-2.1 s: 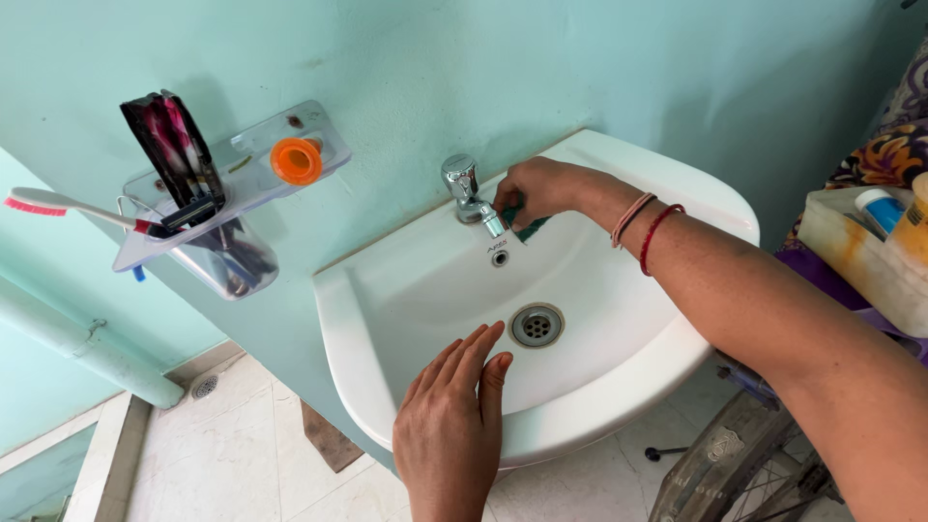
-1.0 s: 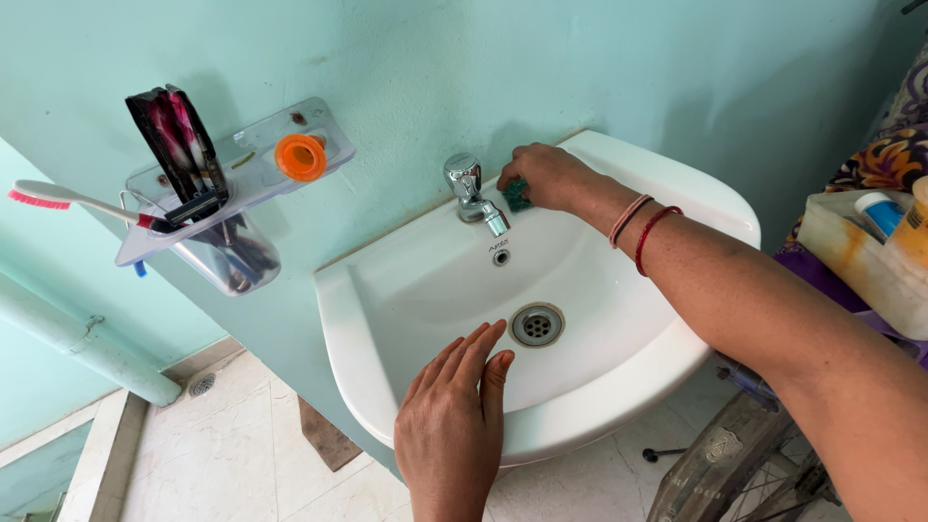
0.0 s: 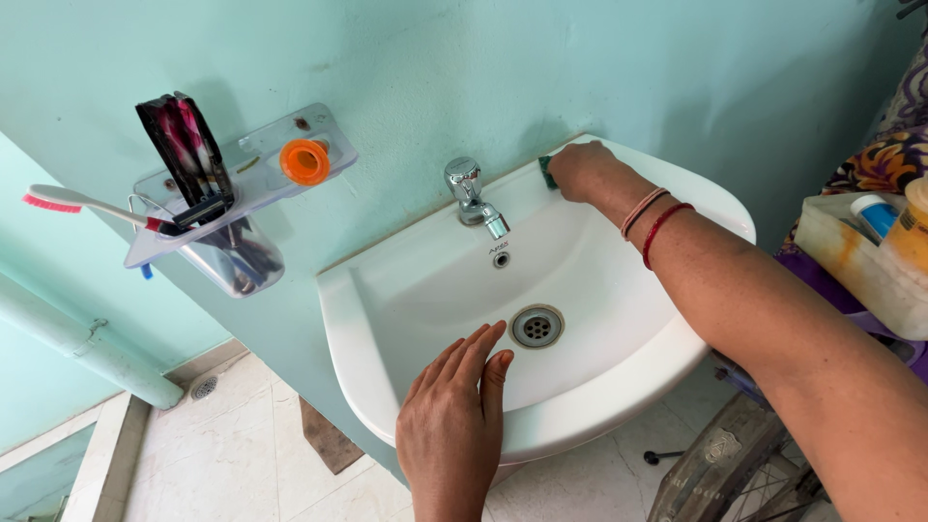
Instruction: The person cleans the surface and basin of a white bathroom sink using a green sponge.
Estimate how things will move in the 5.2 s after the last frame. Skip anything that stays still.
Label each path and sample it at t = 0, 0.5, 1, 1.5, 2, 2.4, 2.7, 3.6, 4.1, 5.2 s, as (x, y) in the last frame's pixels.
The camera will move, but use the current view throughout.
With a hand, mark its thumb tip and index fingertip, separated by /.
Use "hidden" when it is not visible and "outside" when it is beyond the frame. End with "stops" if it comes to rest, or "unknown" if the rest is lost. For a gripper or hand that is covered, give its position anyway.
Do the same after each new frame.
green scrub sponge: (548, 171) (520, 192) (591, 179) (661, 167) (579, 203) (523, 236) (526, 237) (516, 260) (583, 251) (445, 309)
right hand: (581, 181)/(578, 186) (532, 196)/(523, 193) (595, 159)/(575, 154) (627, 174)/(624, 173) (576, 187)/(579, 180) (516, 234)/(506, 224) (520, 239)/(508, 227) (510, 249)/(522, 246) (582, 231)/(586, 230) (456, 300)/(445, 292)

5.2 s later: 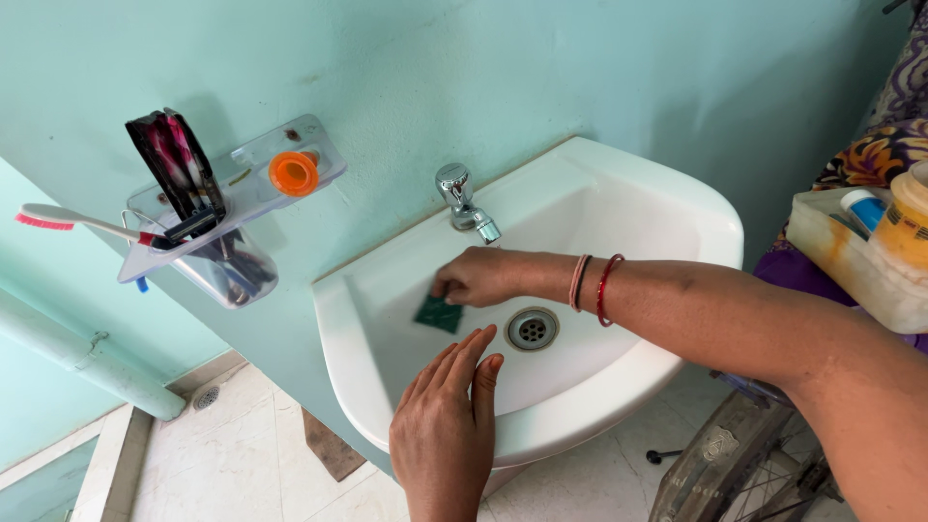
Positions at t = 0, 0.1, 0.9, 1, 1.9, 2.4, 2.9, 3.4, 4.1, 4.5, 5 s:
green scrub sponge: (438, 312) (408, 317) (494, 336) (503, 333) (593, 346) (430, 340) (409, 333) (382, 323) hidden hidden (415, 345)
left hand: (495, 357)/(485, 339) (495, 358)/(485, 338) (491, 357)/(482, 335) (493, 357)/(483, 335) (494, 354)/(487, 335) (492, 354)/(483, 335) (487, 355)/(469, 329) (485, 356)/(463, 317) (509, 361)/(447, 314) (505, 358)/(449, 313) (502, 362)/(454, 320)
right hand: (448, 303)/(438, 294) (433, 310)/(411, 293) (489, 327)/(472, 325) (497, 322)/(479, 324) (573, 352)/(587, 333) (457, 363)/(434, 340) (440, 375)/(424, 365) (424, 374)/(390, 345) (463, 404)/(413, 385) (471, 402)/(438, 397) (444, 393)/(406, 338)

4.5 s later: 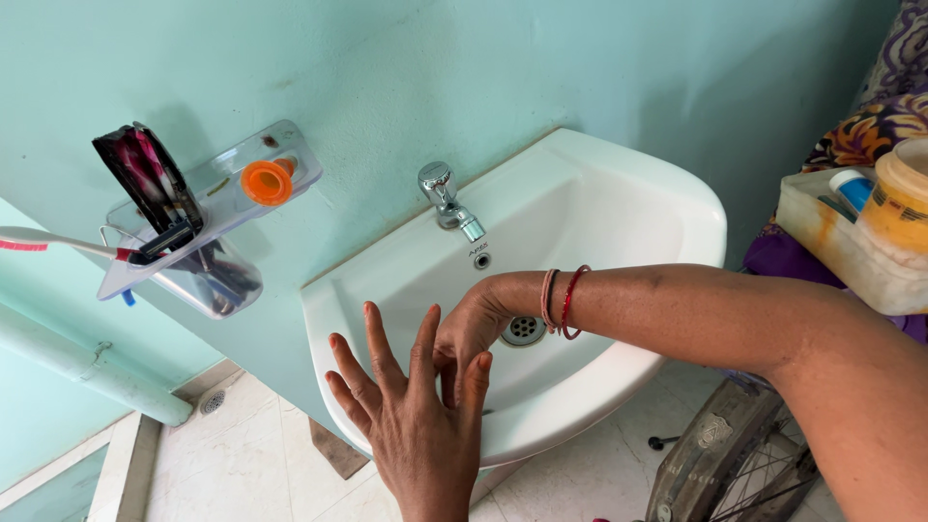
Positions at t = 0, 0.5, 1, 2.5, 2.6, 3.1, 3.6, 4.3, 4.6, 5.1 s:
green scrub sponge: hidden (406, 347) hidden hidden (518, 390) (584, 351) (609, 346) (596, 325) (592, 317) (559, 312)
left hand: (490, 358)/(432, 315) (487, 362)/(438, 322) (486, 359)/(442, 320) (484, 357)/(445, 319) (485, 357)/(446, 317) (480, 359)/(443, 321) (485, 355)/(454, 319) stops
right hand: (461, 403)/(431, 397) (436, 394)/(397, 340) (455, 399)/(445, 394) (529, 402)/(528, 394) (502, 404)/(496, 405) (569, 365)/(564, 348) (574, 367)/(582, 349) (542, 401)/(555, 386) (574, 325)/(584, 300) (563, 315)/(562, 301)

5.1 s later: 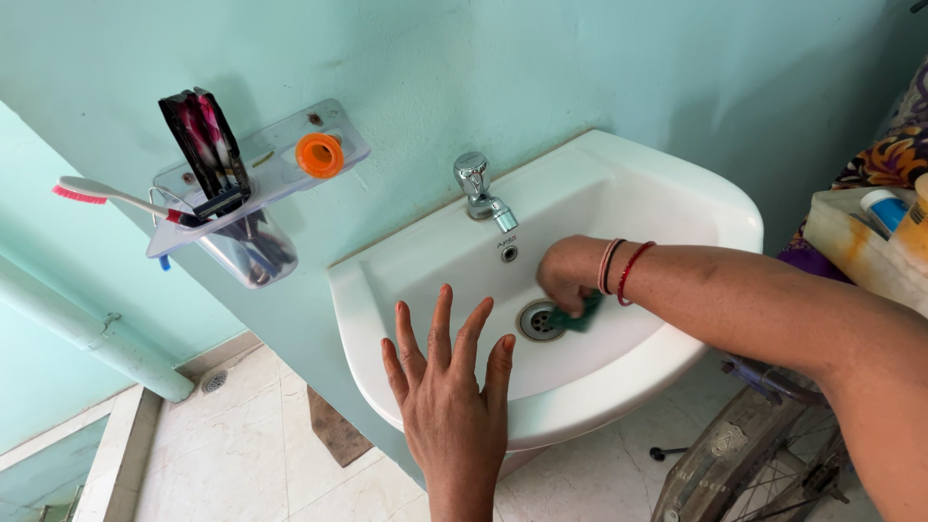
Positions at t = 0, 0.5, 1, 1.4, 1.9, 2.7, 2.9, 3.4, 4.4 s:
green scrub sponge: (576, 313) (596, 301) (670, 229) (586, 355) (611, 195) (620, 301) (573, 300) (581, 362) (419, 323)
right hand: (580, 315)/(579, 303) (587, 299)/(592, 288) (650, 286)/(648, 264) (569, 355)/(582, 345) (616, 228)/(607, 213) (605, 292)/(611, 286) (569, 306)/(574, 292) (561, 368)/(574, 356) (468, 370)/(431, 345)

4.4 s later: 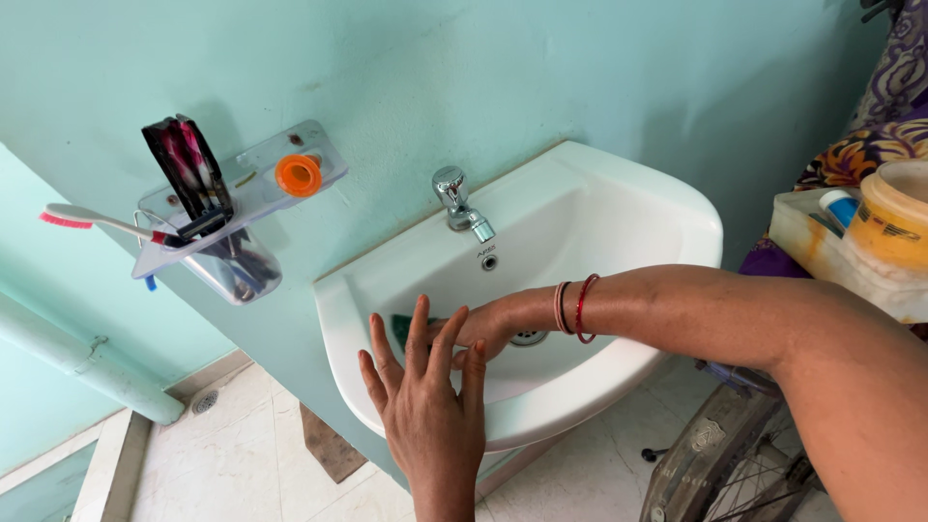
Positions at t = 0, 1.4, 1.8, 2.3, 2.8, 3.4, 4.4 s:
green scrub sponge: (403, 331) hidden (360, 408) (335, 315) (427, 236) (459, 238) (489, 194)
left hand: (475, 351)/(460, 315) (489, 342)/(454, 306) (496, 346)/(448, 308) (498, 347)/(457, 312) (486, 344)/(454, 313) stops
right hand: (452, 375)/(416, 352) (445, 383)/(441, 379) (432, 381)/(413, 359) (388, 374)/(338, 323) (472, 300)/(426, 247) (520, 293)/(471, 261) (520, 216)/(486, 200)

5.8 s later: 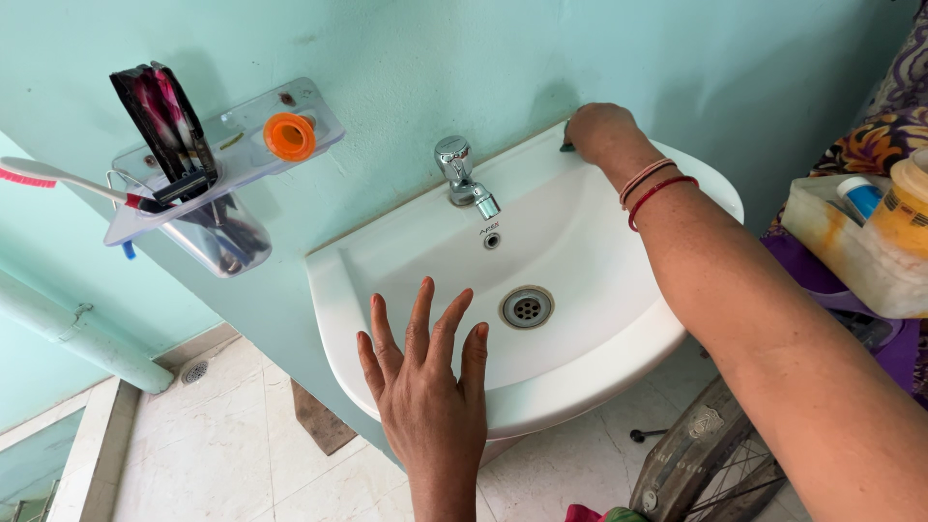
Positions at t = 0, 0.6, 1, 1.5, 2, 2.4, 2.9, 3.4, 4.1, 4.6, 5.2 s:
green scrub sponge: (567, 142) (523, 199) (490, 225) (581, 213) (531, 262) (493, 295) (482, 276) (430, 266) (459, 312) (500, 307) (458, 354)
right hand: (595, 141)/(582, 141) (535, 198)/(509, 186) (489, 207)/(484, 210) (573, 204)/(571, 210) (528, 262)/(513, 267) (498, 296)/(481, 288) (490, 278)/(480, 267) (437, 259)/(448, 261) (457, 307)/(468, 303) (491, 302)/(496, 301) (465, 344)/(458, 361)

